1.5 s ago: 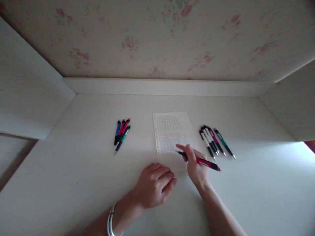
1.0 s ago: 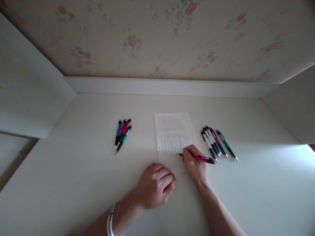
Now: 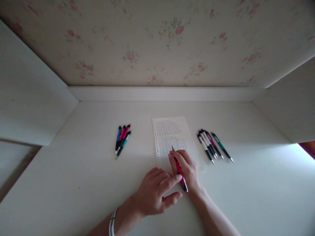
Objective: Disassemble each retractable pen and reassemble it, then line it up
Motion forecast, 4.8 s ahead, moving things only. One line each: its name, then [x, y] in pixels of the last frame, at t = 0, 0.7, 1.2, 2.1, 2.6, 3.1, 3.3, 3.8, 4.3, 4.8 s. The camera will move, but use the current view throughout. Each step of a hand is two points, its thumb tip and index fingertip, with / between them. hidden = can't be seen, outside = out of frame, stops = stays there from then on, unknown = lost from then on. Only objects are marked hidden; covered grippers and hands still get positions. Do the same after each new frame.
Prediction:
pink and black retractable pen: [180, 170] [176, 171] [241, 140] [224, 146] stops
teal retractable pen (barrel): [125, 140] [125, 140] [125, 140] [125, 142] [127, 142] [131, 141] [136, 138] [150, 135] [144, 158] [142, 162]
silver pen tip cone: [117, 158] [117, 158] hidden hidden hidden hidden hidden [155, 161] [158, 160] [160, 159]
black rubber pen grip: [120, 151] [120, 151] [120, 152] [120, 153] [123, 151] [125, 149] [131, 149] [152, 149] [158, 160] [157, 159]
left hand: [179, 195]/[182, 179] [178, 194]/[181, 180] [132, 152]/[131, 148] [123, 153]/[121, 149] [120, 153]/[121, 149] [122, 152]/[124, 150] [130, 151]/[131, 149] [155, 152]/[157, 146] [165, 162]/[163, 160] [163, 161]/[159, 171]
right hand: [172, 157]/[169, 153] [171, 160]/[168, 153] [227, 145]/[237, 136] [228, 149]/[223, 150] [230, 146]/[226, 147] [244, 148]/[239, 147] [244, 150]/[240, 148] [207, 152]/[202, 150] [167, 159]/[164, 169] [165, 165]/[165, 176]

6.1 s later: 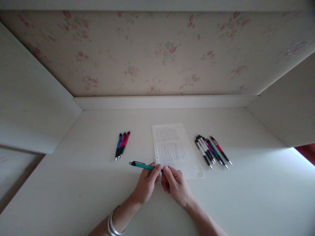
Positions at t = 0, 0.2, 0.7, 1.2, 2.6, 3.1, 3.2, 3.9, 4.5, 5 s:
teal retractable pen (barrel): [142, 165] [142, 165] [141, 163] [141, 164] [141, 169] [144, 170] [146, 174] [149, 176] [162, 191] [166, 175]
silver pen tip cone: [163, 167] [163, 168] [163, 169] [164, 169] [168, 155] stops
black rubber pen grip: [158, 166] [158, 167] [159, 168] [160, 168] [156, 162] [157, 167] [160, 167] [173, 151] stops
black plastic pen front tube: hidden hidden hidden hidden hidden hidden hidden [157, 158] [169, 165] [172, 163]
left hand: [160, 165]/[156, 177] [161, 164]/[155, 176] [157, 160]/[152, 175] [158, 161]/[154, 175] [158, 161]/[160, 168] [163, 166]/[165, 171] [164, 169]/[165, 176] [160, 164]/[162, 162] [172, 188]/[176, 168] [171, 177]/[171, 170]
right hand: [164, 167]/[165, 185] [164, 172]/[163, 182] [167, 168]/[164, 172] [165, 171]/[162, 168] [170, 157]/[168, 154] [164, 166]/[160, 165] [165, 166]/[162, 168] [178, 155]/[174, 153] [170, 160]/[166, 167] [174, 157]/[171, 160]

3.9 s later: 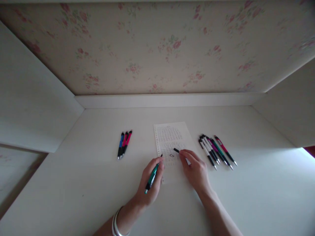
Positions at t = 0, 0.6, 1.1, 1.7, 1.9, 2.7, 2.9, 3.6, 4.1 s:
teal retractable pen (barrel): [152, 177] [165, 192] [169, 175] [170, 171] stops
black plastic pen front tube: [160, 158] [173, 165] [176, 163] [178, 160] stops
left hand: [163, 165]/[165, 162] [176, 190]/[180, 169] [175, 177]/[175, 170] [169, 171]/[173, 176] stops
right hand: [182, 155]/[178, 153] [173, 160]/[169, 168] [178, 158]/[174, 160] [175, 164]/[176, 152] [178, 162]/[177, 149] [179, 161]/[180, 149] [178, 163]/[180, 150] [178, 161]/[180, 148] [177, 162]/[180, 151]

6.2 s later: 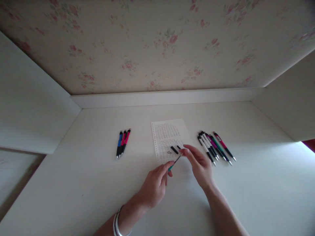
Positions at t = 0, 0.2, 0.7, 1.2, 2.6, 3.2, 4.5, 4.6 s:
teal retractable pen (barrel): [170, 168] [169, 168] [169, 168] [169, 168] [168, 165] [169, 165] [160, 152] [161, 151]
thin ink refill: [177, 159] [177, 159] [177, 159] [177, 158] [186, 145] [180, 148] [182, 150] [182, 150]
left hand: [166, 173]/[174, 163] [166, 173]/[174, 162] [165, 174]/[173, 163] [166, 173]/[173, 163] [166, 168]/[170, 161] [167, 169]/[170, 162] [160, 162]/[164, 154] [160, 162]/[165, 154]
right hand: [185, 151]/[182, 146] [179, 159]/[178, 151] [192, 147]/[192, 145] [180, 152]/[175, 150] [187, 147]/[183, 145] [183, 150]/[181, 150] [189, 152]/[187, 151] [189, 152]/[186, 152]

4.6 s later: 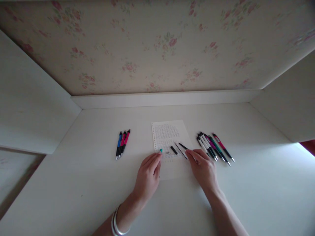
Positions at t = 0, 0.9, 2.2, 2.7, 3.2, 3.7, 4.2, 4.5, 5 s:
teal retractable pen (barrel): [160, 151] [159, 158] [159, 158] [159, 158] [159, 158] [159, 158] [159, 156] [159, 159] [167, 163]
left hand: [159, 163]/[165, 154] [167, 174]/[167, 176] [178, 191]/[172, 196] [178, 191]/[173, 196] [179, 191]/[173, 197] [165, 169]/[164, 171] [158, 161]/[159, 157] [157, 162]/[159, 159] [162, 166]/[165, 162]
right hand: [188, 153]/[185, 152] [203, 147]/[201, 155] [197, 147]/[199, 160] [196, 147]/[198, 159] [194, 148]/[196, 159] [189, 153]/[188, 153] [187, 153]/[185, 153] [191, 156]/[188, 152] [177, 163]/[175, 161]

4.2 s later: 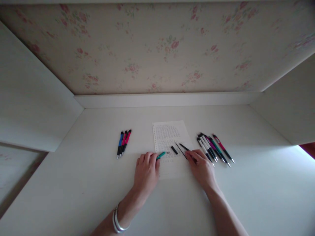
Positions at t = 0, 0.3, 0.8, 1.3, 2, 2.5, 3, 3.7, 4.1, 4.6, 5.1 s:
teal retractable pen (barrel): [160, 156] [160, 158] [167, 162] [167, 162] [162, 158] [163, 159] [164, 159] [165, 159] [165, 159] [166, 160] [163, 159]
thin ink refill: [181, 151] [181, 151] [181, 151] [181, 151] [181, 151] [180, 150] [184, 149] [181, 153] [178, 155] [177, 156] [168, 152]
left hand: [159, 161]/[160, 156] [158, 161]/[160, 158] [163, 165]/[166, 162] [162, 164]/[165, 161] [159, 161]/[162, 159] [161, 162]/[162, 160] [161, 163]/[163, 161] [161, 163]/[164, 161] [161, 164]/[164, 161] [162, 164]/[165, 162] [160, 164]/[161, 160]
right hand: [187, 153]/[185, 153] [191, 156]/[188, 152] [177, 163]/[175, 160] [176, 164]/[173, 161] [183, 159]/[179, 152] [185, 153]/[183, 154] [185, 153]/[181, 149] [177, 157]/[175, 155] [173, 159]/[170, 160] [173, 161]/[168, 161] [186, 151]/[185, 147]

